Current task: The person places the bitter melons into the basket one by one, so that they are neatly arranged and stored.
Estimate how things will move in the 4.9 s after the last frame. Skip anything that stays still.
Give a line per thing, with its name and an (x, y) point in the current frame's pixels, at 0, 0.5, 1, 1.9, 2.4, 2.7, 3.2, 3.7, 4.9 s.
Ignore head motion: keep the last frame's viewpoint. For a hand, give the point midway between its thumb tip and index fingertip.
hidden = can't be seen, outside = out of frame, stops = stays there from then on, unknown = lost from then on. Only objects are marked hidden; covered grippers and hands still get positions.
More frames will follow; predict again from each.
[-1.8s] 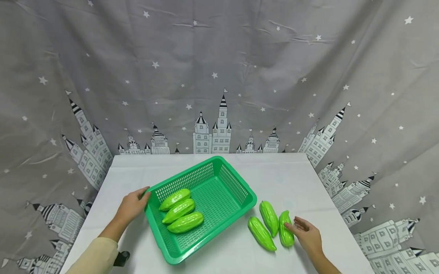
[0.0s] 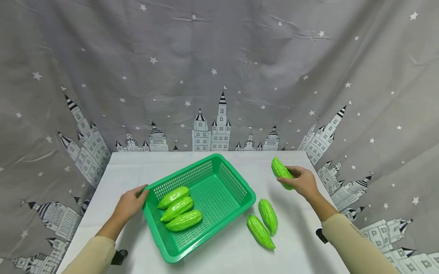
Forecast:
green bitter melon: (283, 174) (249, 157) (208, 160) (177, 193) (176, 209) (180, 218) (181, 224) (187, 236) (189, 237)
right hand: (273, 173) (239, 159) (200, 164) (170, 197) (169, 212) (172, 220) (172, 228) (178, 236) (165, 198)

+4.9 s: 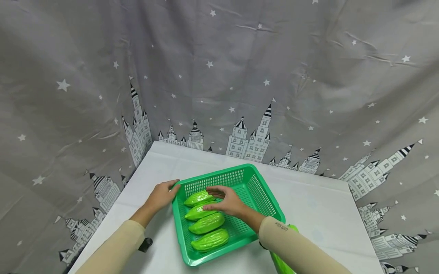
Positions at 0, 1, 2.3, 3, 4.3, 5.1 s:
green bitter melon: (293, 229) (293, 229) (293, 229) (315, 247) (319, 215) (321, 178)
right hand: (197, 197) (236, 179) (284, 215) (283, 221) (304, 208) (299, 181)

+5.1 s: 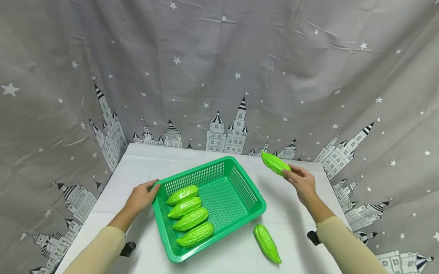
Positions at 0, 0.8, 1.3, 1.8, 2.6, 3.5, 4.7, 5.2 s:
green bitter melon: (276, 164) (222, 173) (215, 183) (213, 187) (211, 186) (211, 186) stops
right hand: (276, 169) (226, 177) (217, 186) (215, 186) (213, 186) (210, 181) (251, 189) (260, 216)

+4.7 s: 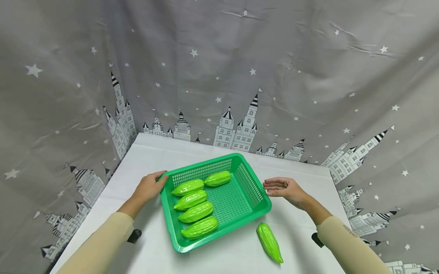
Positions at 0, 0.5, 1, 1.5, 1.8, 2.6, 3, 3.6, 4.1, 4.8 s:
green bitter melon: (270, 242) (270, 242) (270, 242) (269, 242) (267, 241) (288, 216) (299, 183) (274, 174) (236, 178) (222, 186)
right hand: (258, 188) (265, 216) (253, 221) (252, 225) (255, 222) (287, 211) (300, 185) (274, 172) (236, 176) (223, 184)

